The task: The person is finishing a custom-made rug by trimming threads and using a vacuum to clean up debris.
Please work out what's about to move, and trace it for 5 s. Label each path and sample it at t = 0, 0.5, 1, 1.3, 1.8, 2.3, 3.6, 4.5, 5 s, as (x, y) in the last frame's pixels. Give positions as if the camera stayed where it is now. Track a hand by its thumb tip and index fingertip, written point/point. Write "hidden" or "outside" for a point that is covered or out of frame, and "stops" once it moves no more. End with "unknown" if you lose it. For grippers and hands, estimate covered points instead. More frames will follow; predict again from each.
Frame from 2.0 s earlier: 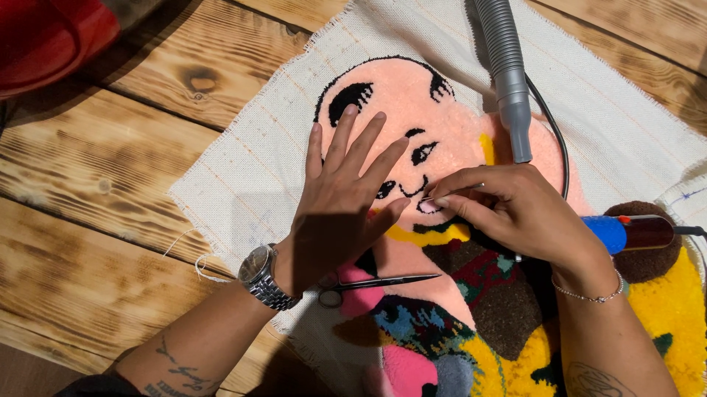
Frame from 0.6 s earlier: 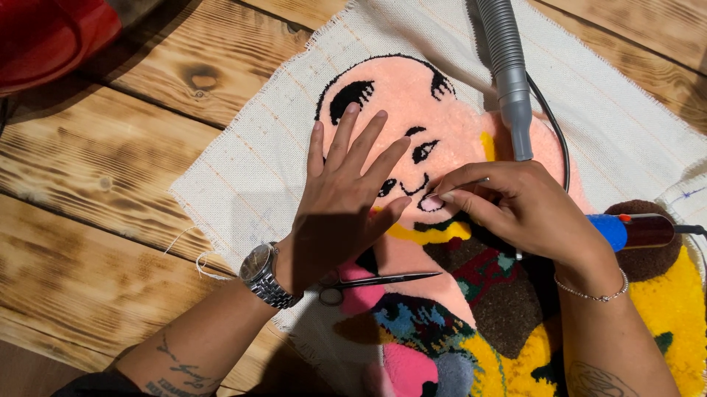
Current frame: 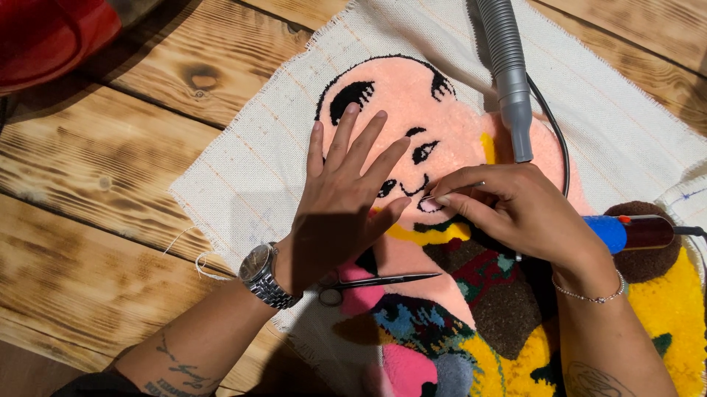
metal tweezers: (455, 190) (452, 196) (452, 194) (451, 197) (453, 195) (514, 161) (540, 141) (583, 148) (592, 177)
left hand: (403, 203)/(401, 141) (404, 203)/(401, 141) (404, 203)/(400, 142) (407, 200)/(400, 140) (403, 200)/(401, 139) (419, 215)/(421, 157) (432, 266)/(439, 197) (437, 287)/(441, 200) (412, 239)/(420, 148)
right hand: (448, 204)/(438, 191) (447, 209)/(436, 197) (446, 207)/(435, 195) (444, 210)/(434, 199) (446, 208)/(435, 196) (498, 174)/(493, 160) (524, 155)/(530, 134) (556, 157)/(566, 135) (562, 176)/(579, 160)

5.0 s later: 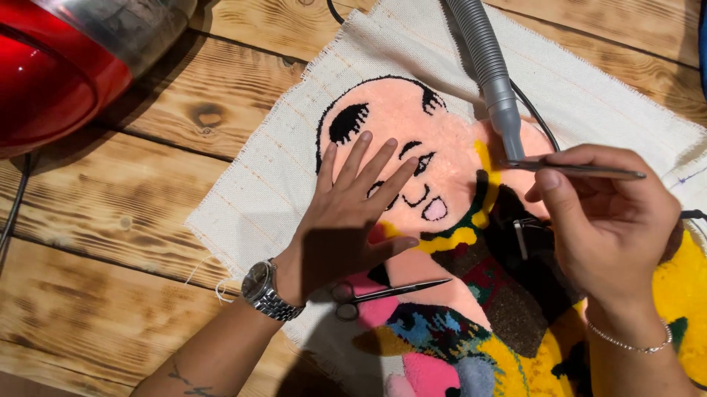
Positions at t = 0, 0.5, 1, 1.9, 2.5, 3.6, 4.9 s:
metal tweezers: (574, 170) (480, 243) (458, 245) (468, 244) (559, 210) (452, 245) (450, 247)
left hand: (416, 246)/(413, 159) (421, 234)/(412, 154) (414, 220)/(401, 148) (420, 235)/(400, 146) stops
right hand: (547, 172)/(561, 155) (464, 242)/(471, 227) (444, 244)/(447, 231) (459, 244)/(461, 234) (538, 203)/(550, 200) (438, 243)/(441, 232) (436, 244)/(439, 233)

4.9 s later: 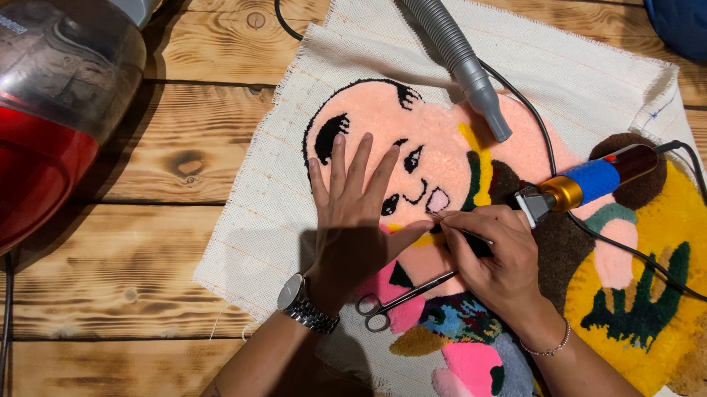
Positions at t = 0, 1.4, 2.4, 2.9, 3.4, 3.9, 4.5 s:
metal tweezers: (462, 228) (525, 211) (484, 225) (471, 227) (468, 226) stops
left hand: (433, 225)/(391, 146) (432, 225)/(391, 145) (423, 209)/(401, 142) stops
right hand: (447, 229)/(448, 218) (503, 203)/(515, 207) (464, 222)/(474, 213) (455, 230)/(458, 218) (453, 229)/(454, 216) (451, 232)/(453, 217) (449, 233)/(452, 219)

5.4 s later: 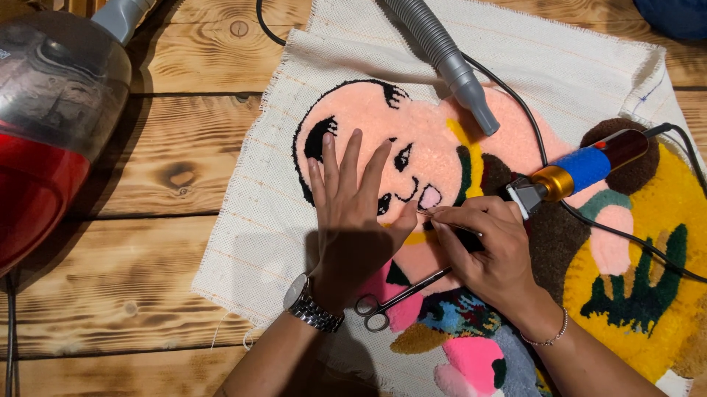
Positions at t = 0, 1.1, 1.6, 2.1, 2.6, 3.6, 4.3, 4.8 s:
metal tweezers: (451, 223) (451, 222) (474, 224) (486, 206) (454, 223) (484, 217) (480, 216) (456, 224)
right hand: (437, 228)/(438, 214) (440, 228)/(440, 215) (459, 219)/(464, 212) (470, 202)/(480, 194) (441, 229)/(441, 214) (470, 214)/(476, 207) (462, 214)/(468, 203) (441, 229)/(445, 219)

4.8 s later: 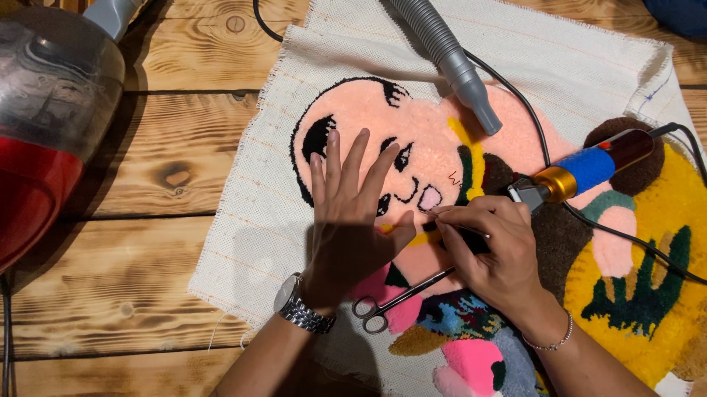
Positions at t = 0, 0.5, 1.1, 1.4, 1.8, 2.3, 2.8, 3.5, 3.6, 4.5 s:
metal tweezers: (456, 223) (460, 219) (453, 220) (452, 219) (454, 220) (453, 221) (471, 218) (514, 183) (491, 172) (523, 142)
loose black yarn bits: (454, 178) (454, 178) (454, 178) (454, 178) (454, 178) (454, 178) (454, 178) (454, 178) (454, 178) (494, 135)
left hand: (406, 214)/(391, 144) (406, 212)/(391, 142) (405, 213)/(392, 144) (405, 213)/(391, 144) (405, 213)/(391, 144) (407, 213)/(391, 144) (409, 215)/(393, 145) (415, 233)/(408, 222) (414, 242)/(410, 213) (373, 229)/(313, 156)
right hand: (441, 228)/(445, 218) (444, 221)/(445, 212) (440, 223)/(442, 213) (438, 223)/(439, 213) (438, 225)/(440, 214) (437, 225)/(441, 215) (450, 218)/(458, 209) (530, 165)/(522, 164) (475, 191)/(472, 167) (498, 148)/(506, 139)

